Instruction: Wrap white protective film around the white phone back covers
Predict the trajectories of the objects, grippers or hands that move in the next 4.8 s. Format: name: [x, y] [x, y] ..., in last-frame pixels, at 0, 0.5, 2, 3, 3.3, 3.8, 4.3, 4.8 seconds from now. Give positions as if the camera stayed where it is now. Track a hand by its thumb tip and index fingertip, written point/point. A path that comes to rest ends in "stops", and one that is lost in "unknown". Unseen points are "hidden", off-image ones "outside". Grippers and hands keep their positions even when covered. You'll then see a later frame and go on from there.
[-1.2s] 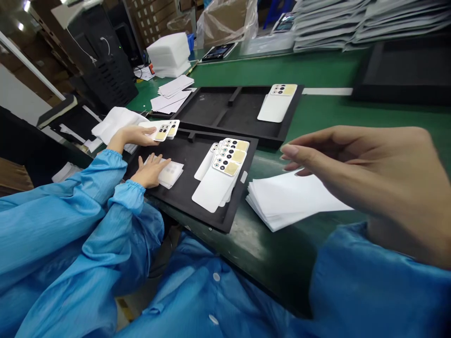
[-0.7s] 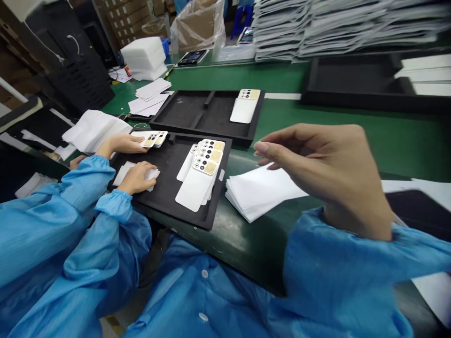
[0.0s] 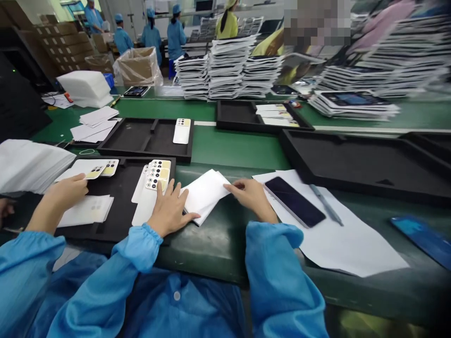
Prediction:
white protective film sleeve: [206, 192] [207, 191] [167, 216] [142, 246] [142, 248] [137, 252] [143, 247] [142, 241]
left hand: [197, 213]/[189, 194] [197, 203]/[192, 193] [138, 243]/[143, 249] [119, 238]/[128, 238] [119, 236]/[128, 234] [125, 239]/[130, 237] [140, 225]/[144, 226] [135, 223]/[141, 219]
right hand: [227, 185]/[231, 189] [229, 179]/[232, 176] [190, 211]/[197, 212] [139, 250]/[151, 259] [139, 256]/[157, 259] [158, 180]/[161, 184] [148, 183]/[164, 190] [145, 174]/[165, 185]

